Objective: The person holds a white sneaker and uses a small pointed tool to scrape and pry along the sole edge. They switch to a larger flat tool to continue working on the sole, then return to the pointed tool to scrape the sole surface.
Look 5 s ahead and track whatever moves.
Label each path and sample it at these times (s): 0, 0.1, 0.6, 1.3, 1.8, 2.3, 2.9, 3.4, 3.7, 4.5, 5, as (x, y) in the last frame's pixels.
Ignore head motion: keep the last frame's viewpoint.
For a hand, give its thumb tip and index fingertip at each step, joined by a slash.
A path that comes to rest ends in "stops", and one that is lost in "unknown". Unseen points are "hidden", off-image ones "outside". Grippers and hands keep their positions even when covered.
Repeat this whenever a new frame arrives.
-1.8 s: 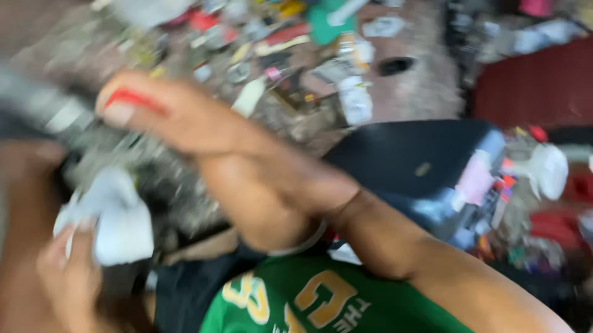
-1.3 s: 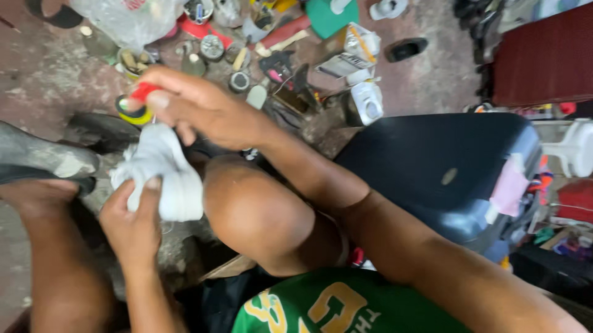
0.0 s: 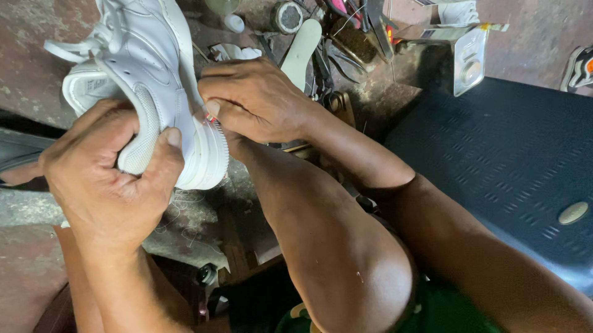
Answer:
white sneaker: (153, 88) (152, 88) (158, 94) (165, 128) (164, 143) (110, 308) (163, 218) (145, 247) (153, 271) outside outside
red utility knife: (211, 118) (212, 118) (215, 120) (293, 186) (314, 250) (282, 75) (266, 38) (261, 52) stops
left hand: (171, 133)/(156, 121) (172, 135)/(155, 123) (174, 135)/(161, 125) (160, 189)/(162, 178) (173, 184)/(168, 173) (177, 231)/(179, 225) (170, 258)/(183, 257) (144, 289)/(157, 260) (120, 315)/(135, 262) outside outside
right hand: (215, 111)/(208, 99) (216, 112)/(211, 99) (217, 113)/(213, 103) (275, 180)/(275, 168) (288, 212)/(295, 201) (277, 71)/(282, 66) (271, 61)/(275, 51) (289, 61)/(299, 64) (292, 90)/(297, 81) outside outside

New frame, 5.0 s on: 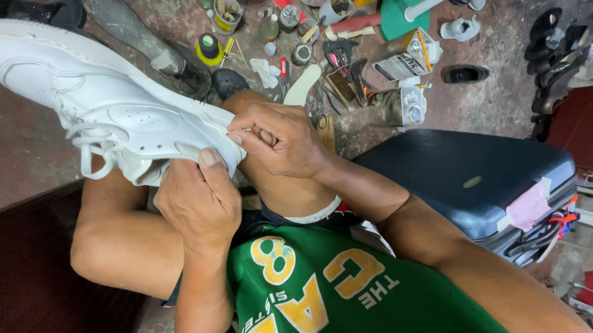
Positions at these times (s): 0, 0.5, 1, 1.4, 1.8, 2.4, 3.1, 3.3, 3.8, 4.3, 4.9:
white sneaker: (125, 106) (131, 100) (119, 100) (128, 96) (150, 133) (157, 169) (182, 153) (162, 151) (162, 155) (156, 165) (116, 176)
left hand: (207, 148)/(204, 144) (200, 138)/(197, 135) (206, 136)/(199, 131) (201, 134)/(197, 130) (114, 136)/(138, 122) (116, 183)/(134, 143) (167, 194)/(170, 160) (152, 210)/(163, 162) (180, 201)/(157, 167) (151, 188)/(154, 162) (92, 213)/(99, 173)
right hand: (238, 136)/(239, 130) (250, 151)/(249, 144) (233, 131)/(233, 125) (211, 101)/(214, 95) (269, 84)/(268, 81) (237, 186)/(216, 124) (234, 217)/(189, 185) (210, 169)/(188, 134) (250, 112)/(248, 81) (243, 91)/(242, 94) (294, 44)/(290, 56)

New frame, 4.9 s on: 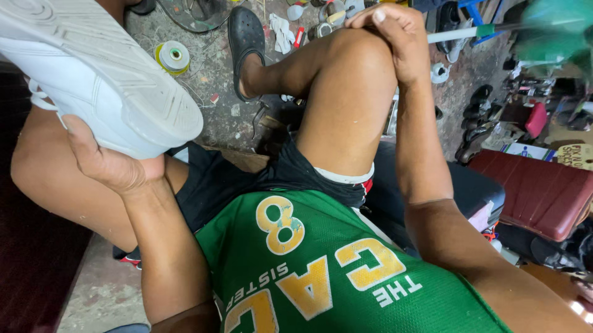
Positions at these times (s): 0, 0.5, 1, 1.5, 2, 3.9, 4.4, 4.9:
white sneaker: (102, 79) (107, 74) (151, 63) (155, 60) (131, 37) (149, 42) (162, 43) (149, 94)
wooden-handled pointed tool: hidden hidden hidden hidden hidden hidden (370, 54) (284, 89)
left hand: (59, 116)/(69, 65) (101, 137)/(103, 62) (147, 110)/(124, 66) (159, 96)/(139, 62) (141, 78)/(128, 59) (153, 77)/(131, 58) (172, 114)/(160, 86) (158, 180)/(126, 108)
right hand: (377, 12)/(356, 24) (375, 20)/(343, 26) (323, 36)/(291, 43) (282, 79)/(265, 81) (245, 100)/(231, 91) unknown

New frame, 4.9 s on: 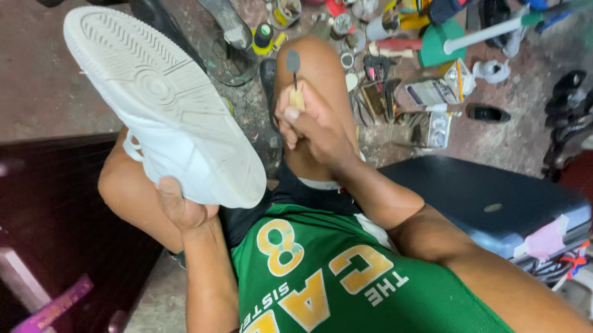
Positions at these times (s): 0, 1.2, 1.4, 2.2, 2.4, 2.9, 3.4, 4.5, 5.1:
white sneaker: (167, 111) (240, 67) (224, 59) (171, 101) (167, 111) (206, 85) (185, 96) (175, 126) (170, 136)
wooden-handled pointed tool: (296, 97) (328, 119) (326, 123) (262, 147) (257, 148) (325, 107) (311, 146) (278, 142) (276, 160)
small gray tip cover: (293, 61) (328, 92) (313, 113) (235, 154) (144, 156) hidden hidden hidden hidden
left hand: (168, 179)/(156, 124) (253, 141)/(233, 105) (243, 134)/(242, 116) (241, 160)/(222, 141) (146, 157)/(150, 147) (186, 187)/(198, 190) (189, 151)/(191, 155) (90, 140)/(105, 125) (81, 153)/(111, 128)
right hand: (290, 109)/(285, 105) (286, 164)/(304, 95) (283, 158)/(315, 109) (248, 179)/(263, 134) (246, 181)/(259, 132) (287, 156)/(312, 114) (272, 179)/(304, 142) (270, 184)/(281, 137) (278, 169)/(270, 148)

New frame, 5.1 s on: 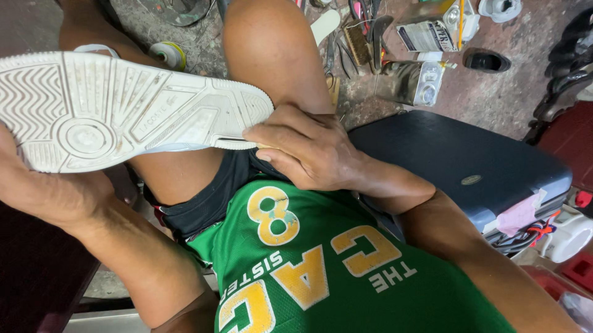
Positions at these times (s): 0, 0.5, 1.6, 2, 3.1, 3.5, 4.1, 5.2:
white sneaker: (125, 111) (123, 97) (128, 107) (126, 108) (130, 111) (127, 111) (126, 112) (121, 112)
wooden-handled pointed tool: (259, 143) (260, 130) (236, 138) (230, 138) (226, 135) (224, 137) (223, 136) (218, 137)
left hand: (2, 138)/(41, 103) outside/(32, 100) (17, 123)/(39, 97) (14, 125)/(43, 101) (14, 139)/(51, 100) (46, 145)/(29, 114) (22, 141)/(24, 106) (7, 148)/(19, 110)
right hand: (262, 153)/(251, 130) (266, 135)/(251, 114) (249, 151)/(233, 131) (248, 151)/(228, 129) (252, 148)/(219, 130) (248, 152)/(217, 132) (241, 149)/(210, 132) (240, 155)/(208, 135)

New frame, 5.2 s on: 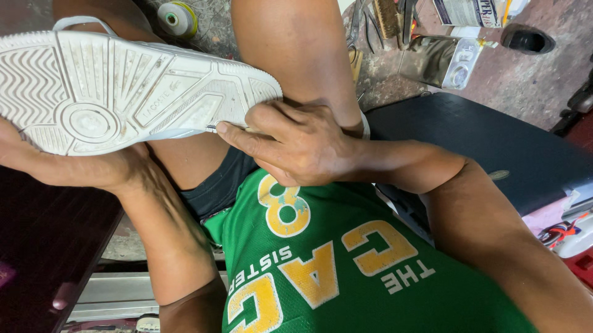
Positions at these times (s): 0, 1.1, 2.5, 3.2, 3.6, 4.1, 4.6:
left hand: (7, 133)/(17, 89) (36, 128)/(5, 90) (39, 124)/outside (37, 126)/outside (6, 147)/(8, 88) outside/(22, 90) (18, 136)/(2, 101)
right hand: (256, 147)/(222, 127) (266, 148)/(232, 130) (257, 154)/(218, 123) (248, 145)/(211, 122) (245, 147)/(208, 123) (242, 146)/(202, 126) (249, 155)/(211, 132)

